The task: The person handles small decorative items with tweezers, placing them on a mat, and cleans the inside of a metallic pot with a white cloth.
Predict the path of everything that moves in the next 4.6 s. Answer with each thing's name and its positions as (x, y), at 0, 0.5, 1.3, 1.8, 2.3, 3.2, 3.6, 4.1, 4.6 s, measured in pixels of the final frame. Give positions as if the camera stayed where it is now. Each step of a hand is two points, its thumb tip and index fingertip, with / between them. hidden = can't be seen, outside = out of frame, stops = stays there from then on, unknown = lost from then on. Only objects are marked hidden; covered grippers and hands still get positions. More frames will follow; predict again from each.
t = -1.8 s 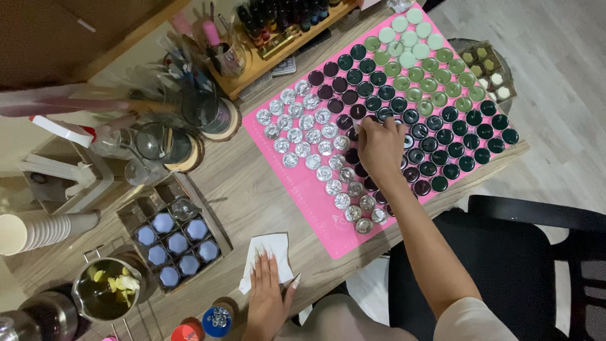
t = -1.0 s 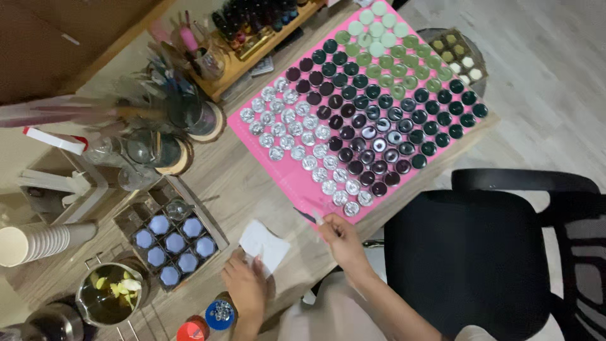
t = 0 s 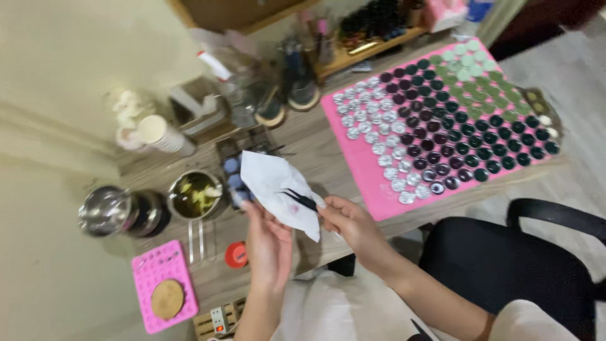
black tweezers: (302, 200) (247, 299) (261, 305) (258, 218) (278, 205) (305, 187) stops
white tissue with pink stains: (279, 192) (222, 306) outside (176, 247) (292, 177) (221, 186) stops
empty steel melting pot: (104, 210) (104, 210) (104, 210) (104, 210) (104, 210) (129, 194) (119, 199) (100, 209) (66, 230)
steel pot of green wax: (196, 195) (196, 195) (196, 195) (196, 195) (196, 195) (196, 195) (191, 177) (197, 176) (160, 184)
left hand: (248, 207)/(270, 188) (227, 289)/(231, 277) (207, 303)/(210, 288) (216, 246)/(207, 237) (140, 229)/(153, 228) (137, 234)/(149, 244) (130, 237)/(139, 244) (108, 255)/(118, 268) (90, 277)/(100, 284)
right hand: (321, 207)/(322, 221) (262, 300)/(261, 311) (264, 301)/(262, 314) (275, 217)/(270, 226) (321, 181)/(329, 181) (229, 219)/(235, 210) (209, 221)/(212, 221) (216, 214)/(217, 218) (192, 222)/(192, 228)

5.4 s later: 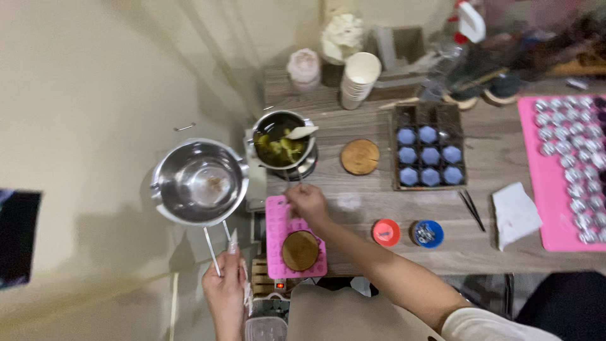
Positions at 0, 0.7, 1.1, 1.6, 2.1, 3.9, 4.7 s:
white tissue with pink stains: (515, 214) (520, 205) outside outside outside hidden outside
empty steel melting pot: (200, 182) (392, 147) (524, 187) (561, 198) (521, 171) hidden (543, 150)
left hand: (230, 252)/(242, 261) (376, 240)/(376, 234) (494, 267)/(490, 262) (527, 275)/(520, 275) (484, 261)/(481, 256) unknown
right hand: (283, 191)/(287, 199) (498, 229)/(510, 211) outside outside/(602, 193) outside outside outside

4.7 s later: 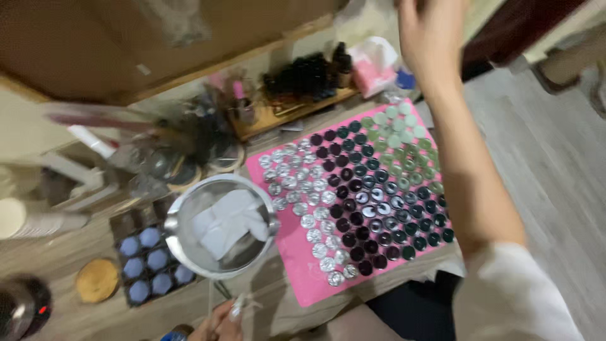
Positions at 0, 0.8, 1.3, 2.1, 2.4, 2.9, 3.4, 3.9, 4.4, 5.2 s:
white tissue with pink stains: (230, 224) outside outside outside outside (12, 334) (63, 295) (88, 283) (94, 276) (95, 276)
empty steel melting pot: (222, 226) outside outside outside outside outside (50, 307) (85, 282) (78, 286) (71, 292)
plain white tissue: (367, 17) outside outside hidden hidden hidden hidden hidden hidden hidden
left hand: (238, 292)/(242, 284) outside outside outside outside outside outside (107, 329)/(116, 330) (100, 332)/(107, 333) (91, 335)/(100, 335)
right hand: (401, 26)/(401, 21) outside outside outside outside (37, 338)/(9, 339) (83, 293)/(71, 294) (98, 283)/(96, 283) (105, 275)/(104, 273) (100, 281)/(98, 279)

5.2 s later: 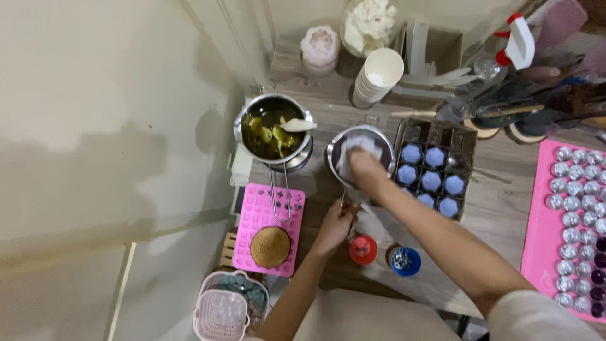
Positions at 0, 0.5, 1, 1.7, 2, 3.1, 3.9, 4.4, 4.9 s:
white tissue with pink stains: (358, 153) (353, 162) (405, 159) (440, 150) (424, 151) (362, 173) (353, 162) (356, 162) (359, 162)
right hand: (360, 161)/(357, 158) (355, 168)/(354, 163) (430, 157)/(418, 150) (460, 142)/(440, 132) (435, 139)/(421, 133) (367, 170)/(374, 152) (370, 164)/(358, 156) (369, 165)/(362, 159) (369, 164)/(363, 159)

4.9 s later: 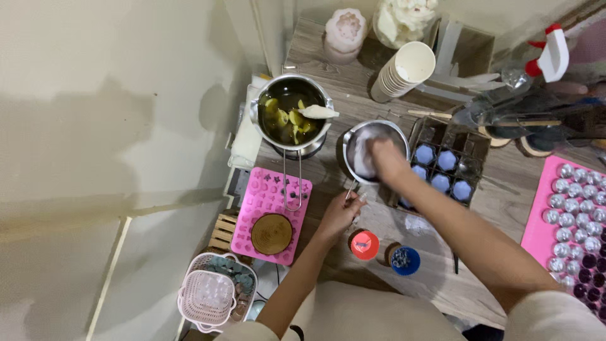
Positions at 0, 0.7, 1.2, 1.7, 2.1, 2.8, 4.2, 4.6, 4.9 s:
white tissue with pink stains: (365, 153) (360, 152) (357, 152) (354, 157) (368, 168) (403, 173) (389, 141) (396, 138) (399, 140)
left hand: (361, 200)/(361, 206) (359, 200)/(357, 204) (360, 201)/(357, 204) (357, 203)/(359, 207) (359, 200)/(360, 204) (360, 200)/(359, 206) (353, 202)/(350, 210) stops
right hand: (375, 156)/(370, 151) (374, 161)/(369, 155) (369, 154)/(365, 143) (355, 163)/(353, 154) (383, 184)/(376, 173) (400, 191)/(393, 177) (407, 160)/(389, 148) (406, 161)/(388, 150) (411, 156)/(393, 150)

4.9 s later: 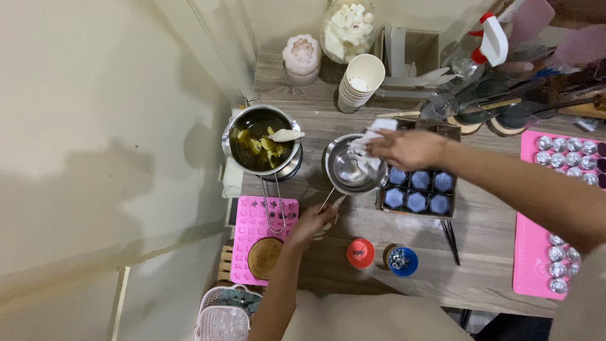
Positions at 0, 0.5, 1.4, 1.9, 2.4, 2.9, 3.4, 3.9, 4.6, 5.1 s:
white tissue with pink stains: (369, 142) (337, 156) (329, 161) (328, 151) (322, 150) (319, 161) (368, 175) (415, 191) outside outside
empty steel melting pot: (356, 164) (351, 159) (352, 158) (350, 157) (352, 156) (351, 158) (349, 158) (340, 158) stops
left hand: (335, 209)/(334, 221) (334, 205)/(332, 217) (332, 206)/(331, 215) (333, 205)/(331, 214) (333, 206)/(333, 215) (332, 204)/(331, 218) (330, 205)/(333, 213) (331, 237)/(316, 207) outside outside
right hand: (383, 156)/(366, 153) (341, 175)/(339, 170) (335, 174)/(334, 167) (324, 168)/(325, 161) (326, 167)/(326, 157) (338, 175)/(339, 176) (368, 184)/(369, 179) (460, 193)/(438, 184) outside outside

